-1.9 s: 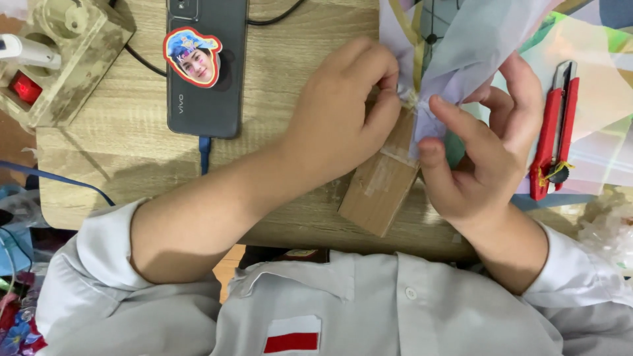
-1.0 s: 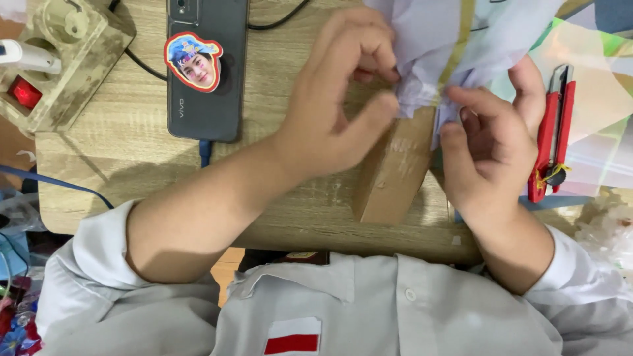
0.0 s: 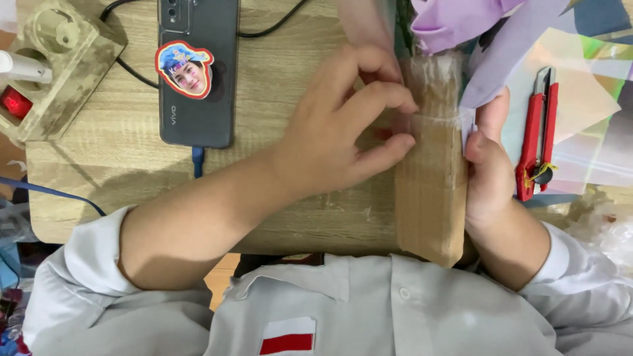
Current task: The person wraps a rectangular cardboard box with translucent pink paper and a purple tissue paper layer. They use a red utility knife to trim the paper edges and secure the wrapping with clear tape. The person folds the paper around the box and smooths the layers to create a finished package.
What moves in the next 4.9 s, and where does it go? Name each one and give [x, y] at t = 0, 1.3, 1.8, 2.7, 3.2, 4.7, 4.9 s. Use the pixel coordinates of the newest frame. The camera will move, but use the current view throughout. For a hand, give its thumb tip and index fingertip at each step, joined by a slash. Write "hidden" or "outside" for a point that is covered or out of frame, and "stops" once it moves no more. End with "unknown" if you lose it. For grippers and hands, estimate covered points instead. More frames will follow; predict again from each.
purple-wrapped flower bouquet on cardboard base: [437, 84] [433, 74] [452, 86] [547, 148] [495, 123] [493, 137] [486, 135]
red utility knife: [537, 136] [537, 136] [537, 136] [561, 139] [605, 150] [508, 200] [503, 200]
translucent pink paper sheet: [366, 25] [375, 27] [381, 23] [500, 79] [456, 52] [449, 84] [444, 82]
left hand: [413, 130]/[406, 105] [398, 112]/[411, 94] [414, 132]/[419, 123] [514, 193]/[509, 179] [462, 149]/[461, 150] [462, 144]/[465, 159] [454, 145]/[459, 154]
right hand: [467, 138]/[473, 70] [422, 142]/[455, 76] [431, 156]/[466, 82] [542, 169]/[576, 157] [620, 183]/outside [503, 226]/[532, 194] [499, 227]/[526, 195]

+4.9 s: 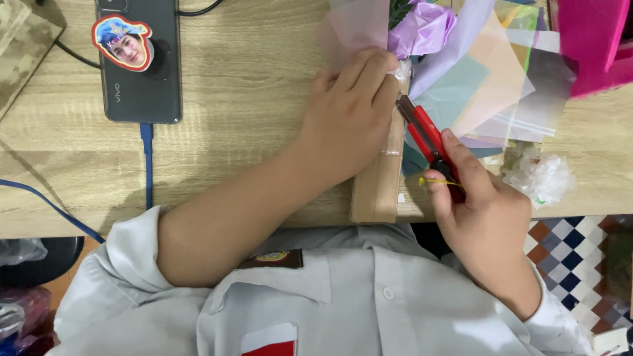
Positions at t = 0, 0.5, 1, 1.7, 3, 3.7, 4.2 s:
purple-wrapped flower bouquet on cardboard base: [400, 74] [401, 75] [399, 76] [396, 70] [414, 60] [408, 71] [398, 69]
red utility knife: [430, 141] [431, 146] [428, 149] [428, 139] [468, 109] [449, 112] hidden
translucent pink paper sheet: [356, 28] [353, 35] [353, 38] [345, 36] [387, 14] [390, 36] [418, 12]
strip of clear tape: hidden hidden hidden hidden hidden [358, 32] [385, 50]
left hand: [375, 87]/[382, 96] [372, 88]/[383, 89] [373, 87]/[382, 86] [371, 86]/[377, 85] [376, 70]/[382, 65] [350, 41]/[352, 38] [378, 55]/[378, 54]
right hand: [434, 171]/[451, 136] [436, 175]/[451, 141] [434, 177]/[448, 143] [435, 171]/[450, 136] [478, 148]/[486, 99] [435, 140]/[474, 99] [394, 84]/[399, 74]

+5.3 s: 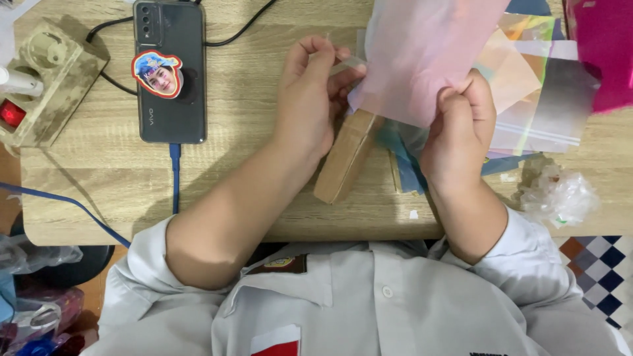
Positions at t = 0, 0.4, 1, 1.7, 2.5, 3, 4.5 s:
purple-wrapped flower bouquet on cardboard base: [364, 117] [364, 149] [373, 101] [368, 40] [332, 32] [338, 41] [338, 15]
translucent pink paper sheet: [427, 54] [425, 49] [436, 48] [483, 47] [459, 48] [412, 56] [435, 68]
strip of clear tape: [348, 61] [353, 49] [361, 29] hidden hidden hidden hidden
left hand: [331, 41]/[330, 50] [403, 88]/[357, 22] [393, 109]/[342, 9] [363, 64]/outside [309, 51]/[304, 32] [299, 52]/[312, 38] [367, 82]/[411, 34]
right hand: [447, 96]/[450, 107] [451, 85]/[452, 96] [466, 75]/[467, 84] [476, 76]/[465, 63] [464, 78]/[460, 81] [435, 85]/[435, 99] [463, 97]/[461, 101]

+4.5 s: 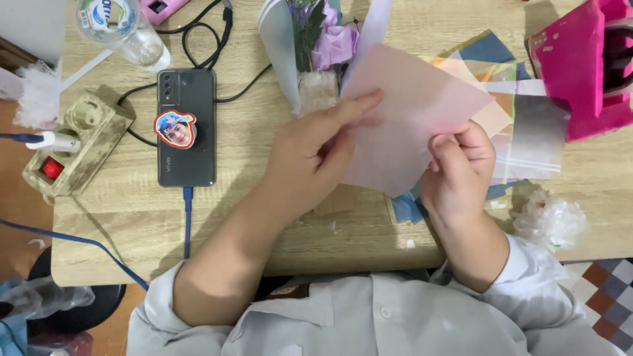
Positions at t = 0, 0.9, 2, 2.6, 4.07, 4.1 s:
purple-wrapped flower bouquet on cardboard base: [318, 87] [318, 87] [318, 87] [318, 87] [302, 106] [303, 105]
red utility knife: hidden hidden [451, 176] [530, 171] [424, 185] [424, 185]
translucent pink paper sheet: [405, 119] [419, 105] [388, 83] [442, 155] [442, 115] [442, 115]
left hand: [346, 135]/[377, 99] [345, 129]/[353, 86] [341, 130]/[328, 71] [387, 179]/[398, 147] [306, 115]/[293, 115] [307, 116]/[298, 116]
right hand: [438, 139]/[436, 142] [445, 144]/[438, 136] [444, 178]/[453, 160] [503, 176]/[506, 176] [329, 162]/[338, 107] [330, 161]/[340, 106]

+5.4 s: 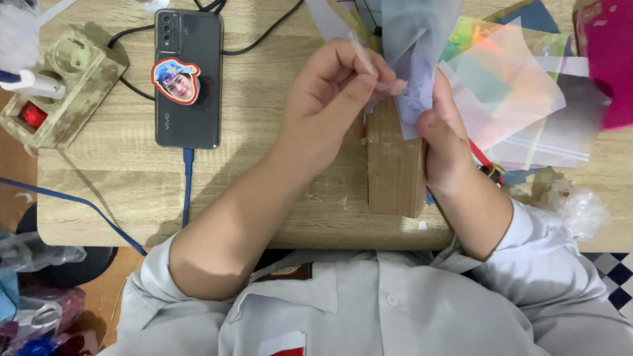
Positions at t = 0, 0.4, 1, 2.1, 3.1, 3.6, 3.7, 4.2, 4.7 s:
purple-wrapped flower bouquet on cardboard base: [405, 84] [409, 82] [398, 78] [408, 81] [499, 40] [434, 57] [426, 61] [411, 66] [462, 101]
strip of clear tape: [364, 57] [332, 40] [291, 36] [261, 38] [231, 15] [355, 55] [354, 67] [380, 118] [413, 165]
left hand: [371, 75]/[370, 82] [341, 56]/[346, 60] [307, 48]/[304, 52] [284, 54]/[273, 54] [251, 25]/[248, 27] [361, 65]/[376, 63] [363, 78]/[385, 62] [389, 131]/[422, 55] [428, 176]/[443, 74]
right hand: [426, 114]/[399, 63] [445, 104]/[401, 64] [444, 101]/[392, 63] [471, 98]/[398, 67] [503, 64]/[457, 35] [465, 67]/[433, 64] [458, 72]/[431, 70] [431, 85]/[423, 52] [428, 169]/[424, 167]

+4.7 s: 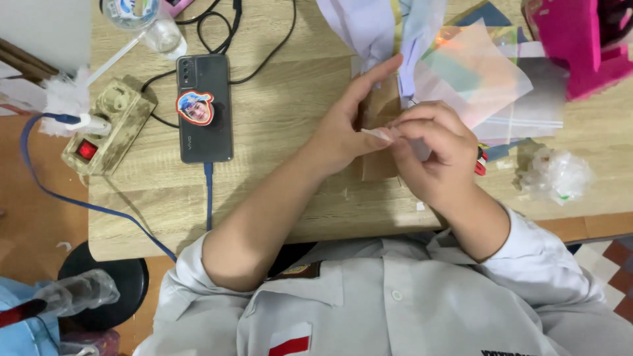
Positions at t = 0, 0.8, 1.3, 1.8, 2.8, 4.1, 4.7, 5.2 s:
purple-wrapped flower bouquet on cardboard base: [391, 64] [459, 117] [489, 148] [466, 125] [395, 77] [401, 88] [395, 78] [390, 76]
strip of clear tape: [384, 134] [608, 167] hidden hidden hidden hidden hidden hidden
left hand: [395, 138]/[396, 62] [435, 187]/[448, 125] [458, 213]/[475, 159] [436, 189]/[444, 130] [390, 109]/[335, 38] [377, 106]/[345, 75] [358, 84]/[363, 65] [351, 81]/[358, 82]
right hand: [395, 134]/[393, 134] [626, 171]/[630, 164] [558, 199]/[577, 182] [618, 206]/[612, 185] [420, 103]/[409, 83] [422, 108]/[405, 80] [416, 108]/[421, 85] [409, 110]/[421, 82]

